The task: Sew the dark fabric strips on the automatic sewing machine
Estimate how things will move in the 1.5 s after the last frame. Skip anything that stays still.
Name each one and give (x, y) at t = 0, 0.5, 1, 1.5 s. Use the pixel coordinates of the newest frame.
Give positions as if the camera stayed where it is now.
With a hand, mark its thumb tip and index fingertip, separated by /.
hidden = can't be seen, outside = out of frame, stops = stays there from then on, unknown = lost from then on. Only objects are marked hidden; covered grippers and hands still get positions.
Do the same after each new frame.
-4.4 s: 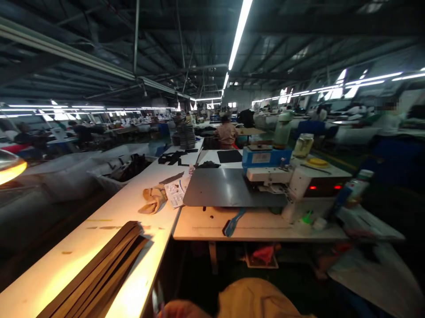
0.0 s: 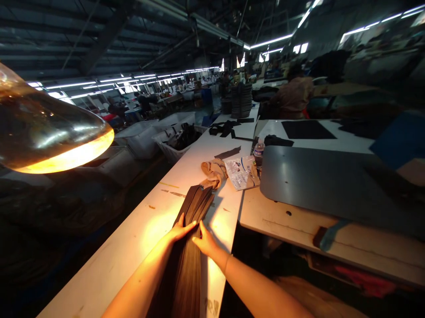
stack of long dark fabric strips: (186, 252) (191, 248) (196, 248) (202, 248)
right hand: (192, 240)/(199, 220) (204, 228)/(205, 222) (212, 241)/(221, 230) (225, 203)/(214, 208)

